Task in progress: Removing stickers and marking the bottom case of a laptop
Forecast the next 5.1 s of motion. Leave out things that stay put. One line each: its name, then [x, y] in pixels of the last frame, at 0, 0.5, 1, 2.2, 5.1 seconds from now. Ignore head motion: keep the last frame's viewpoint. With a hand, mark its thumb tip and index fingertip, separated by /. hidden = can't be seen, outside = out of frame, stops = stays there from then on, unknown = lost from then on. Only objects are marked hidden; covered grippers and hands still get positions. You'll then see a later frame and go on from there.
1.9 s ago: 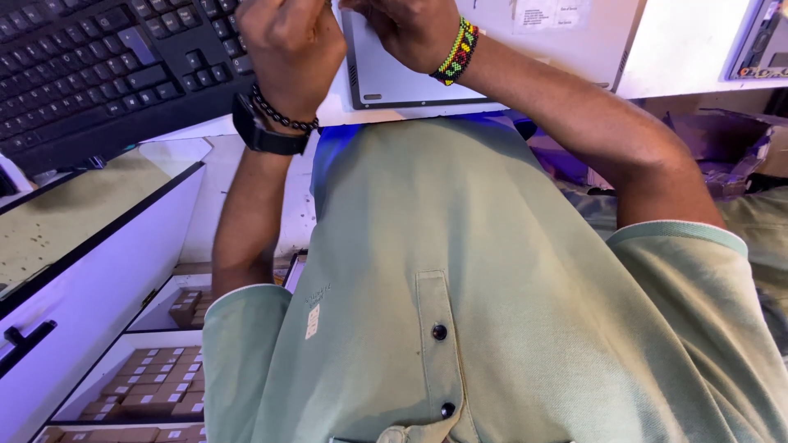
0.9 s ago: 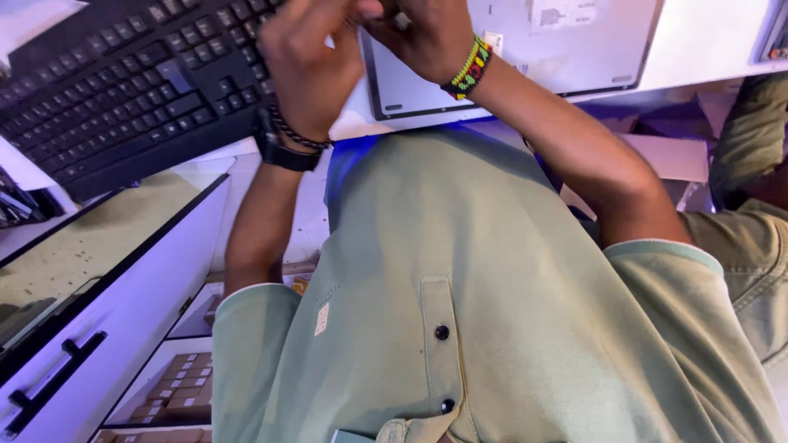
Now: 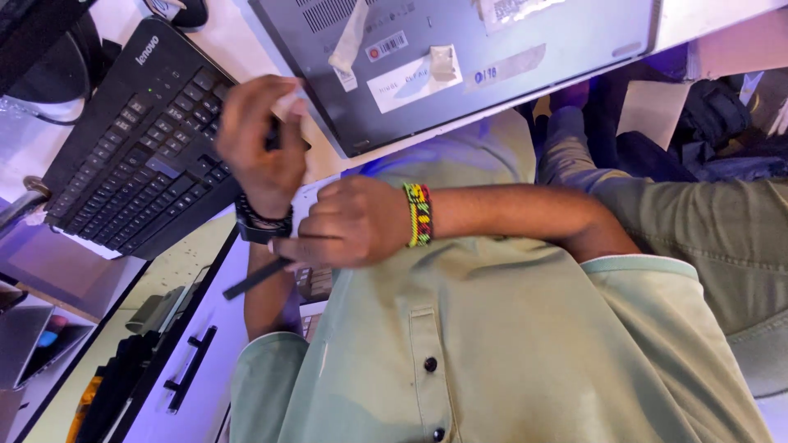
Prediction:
black precision screwdriver: [262, 274] [278, 253] [344, 227] [415, 130] outside
left hand: [292, 95]/[293, 87] [430, 18]/[428, 5] [436, 13]/[431, 13] outside unknown
right hand: [291, 256]/[273, 242] [318, 232]/[277, 228] [380, 217]/[337, 202] [431, 129]/[402, 127] outside

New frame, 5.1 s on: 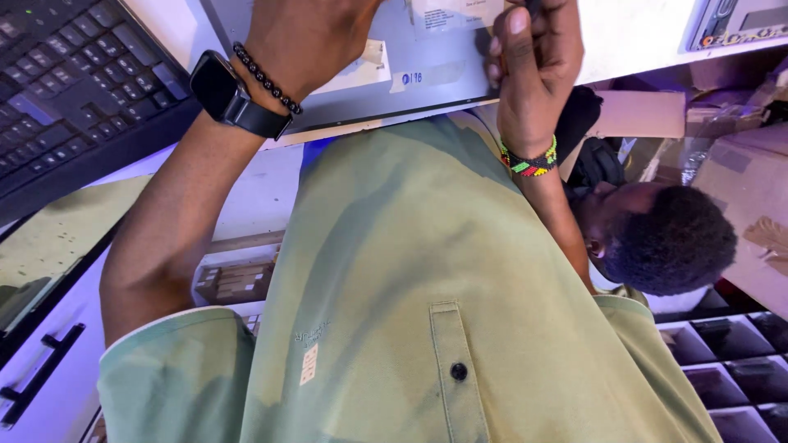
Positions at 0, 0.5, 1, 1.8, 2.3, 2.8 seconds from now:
black precision screwdriver: [532, 10] [436, 7] hidden hidden hidden outside
right hand: [519, 11]/outside [440, 10]/outside [554, 58]/[555, 36] [488, 105]/[479, 83] unknown

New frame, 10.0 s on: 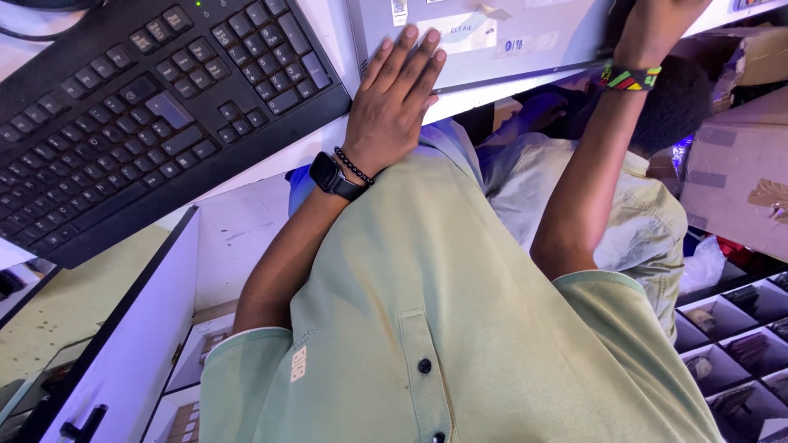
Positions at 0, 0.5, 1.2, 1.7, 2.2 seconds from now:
left hand: [436, 90]/[444, 50] [415, 98]/[431, 62] [405, 96]/[412, 62] [408, 104]/[432, 75] [570, 22]/[590, 9]

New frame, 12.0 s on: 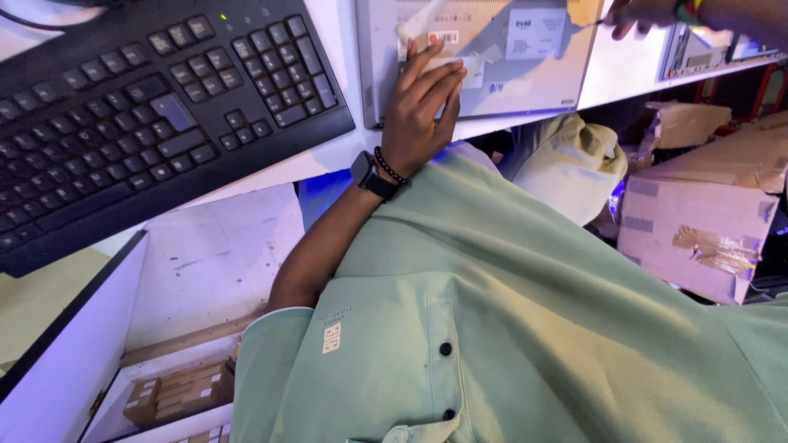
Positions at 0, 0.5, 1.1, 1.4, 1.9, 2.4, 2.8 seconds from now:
black precision screwdriver: [612, 20] [594, 32] [609, 29] [594, 30] [610, 30] [606, 30] [631, 21]
left hand: [460, 86]/[467, 70] [457, 93]/[465, 81] [458, 92]/[466, 82] [448, 99]/[458, 90] [443, 97]/[451, 89] [438, 109]/[444, 101] [439, 105]/[446, 96]
right hand: [603, 13]/[595, 8] [627, 60]/[618, 35] [614, 45]/[598, 24] [608, 32]/[615, 32] [605, 38]/[610, 31] [631, 39]/[632, 41] [611, 32]/[621, 27]

